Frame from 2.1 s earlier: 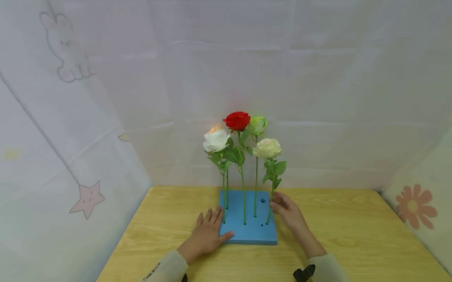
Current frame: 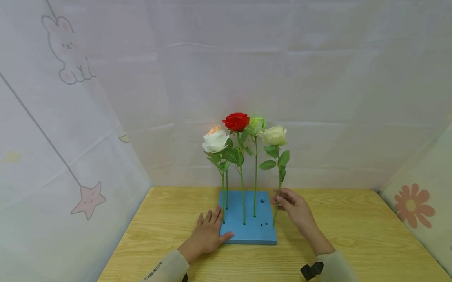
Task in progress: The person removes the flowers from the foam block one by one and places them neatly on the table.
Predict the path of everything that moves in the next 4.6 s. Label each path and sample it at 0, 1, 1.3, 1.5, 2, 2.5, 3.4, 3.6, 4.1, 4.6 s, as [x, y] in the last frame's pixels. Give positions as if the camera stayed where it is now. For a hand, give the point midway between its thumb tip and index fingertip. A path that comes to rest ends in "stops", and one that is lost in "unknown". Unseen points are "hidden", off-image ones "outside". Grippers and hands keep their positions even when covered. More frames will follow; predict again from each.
cream rose: [280, 167] [300, 175] [303, 179] [305, 182] [313, 190] [313, 201] [308, 210] [308, 212] [307, 215] [305, 218]
right hand: [269, 194] [289, 200] [295, 202] [298, 205] [305, 211] [306, 219] [303, 227] [303, 229] [302, 234] [302, 237]

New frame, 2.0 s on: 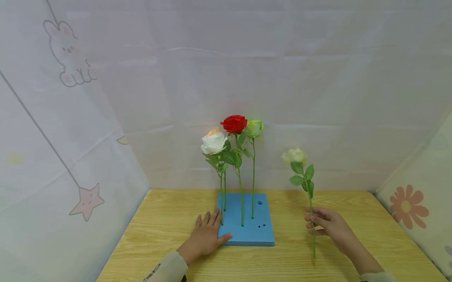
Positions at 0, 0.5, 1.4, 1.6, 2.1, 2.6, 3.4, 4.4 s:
cream rose: [309, 191] [309, 201] [305, 210] [304, 212] [303, 216] [301, 218] [297, 219] [297, 216]
right hand: [302, 212] [303, 220] [301, 228] [300, 230] [300, 234] [299, 238] [299, 236] [298, 223]

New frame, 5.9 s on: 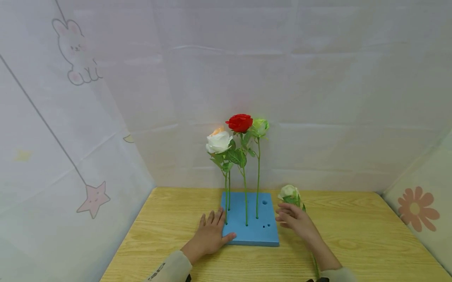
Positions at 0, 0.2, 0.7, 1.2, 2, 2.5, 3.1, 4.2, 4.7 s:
right hand: [273, 208] [270, 207] [262, 203] [256, 200] [249, 196] [244, 195] [240, 194] [236, 194] [236, 195]

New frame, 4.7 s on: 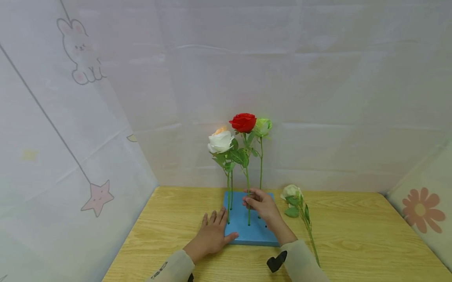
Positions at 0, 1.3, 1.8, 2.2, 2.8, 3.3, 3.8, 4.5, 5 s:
red rose: [246, 164] [256, 158] [261, 159] [269, 161] [278, 165] [285, 169] [293, 174] [306, 181] [315, 191]
right hand: [238, 195] [246, 187] [252, 188] [258, 191] [268, 194] [275, 196] [285, 200] [300, 206] [308, 213]

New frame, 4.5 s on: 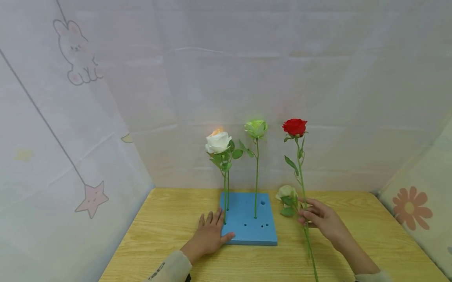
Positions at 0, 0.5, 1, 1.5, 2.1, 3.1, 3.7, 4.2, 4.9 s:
red rose: [302, 181] [309, 190] [315, 199] [321, 205] [326, 210] [327, 217] [326, 222] [323, 226] [323, 226]
right hand: [296, 205] [303, 211] [310, 218] [316, 226] [321, 229] [326, 241] [325, 247] [325, 250] [328, 250]

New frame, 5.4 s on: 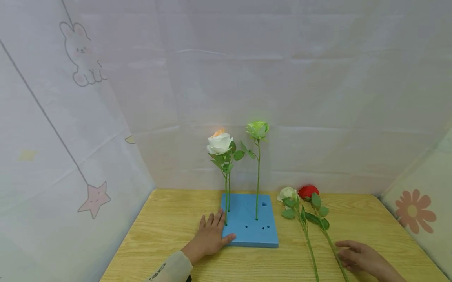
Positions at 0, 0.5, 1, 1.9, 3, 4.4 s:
right hand: [333, 248] [320, 236] [299, 226] [279, 213] [261, 206] [242, 201]

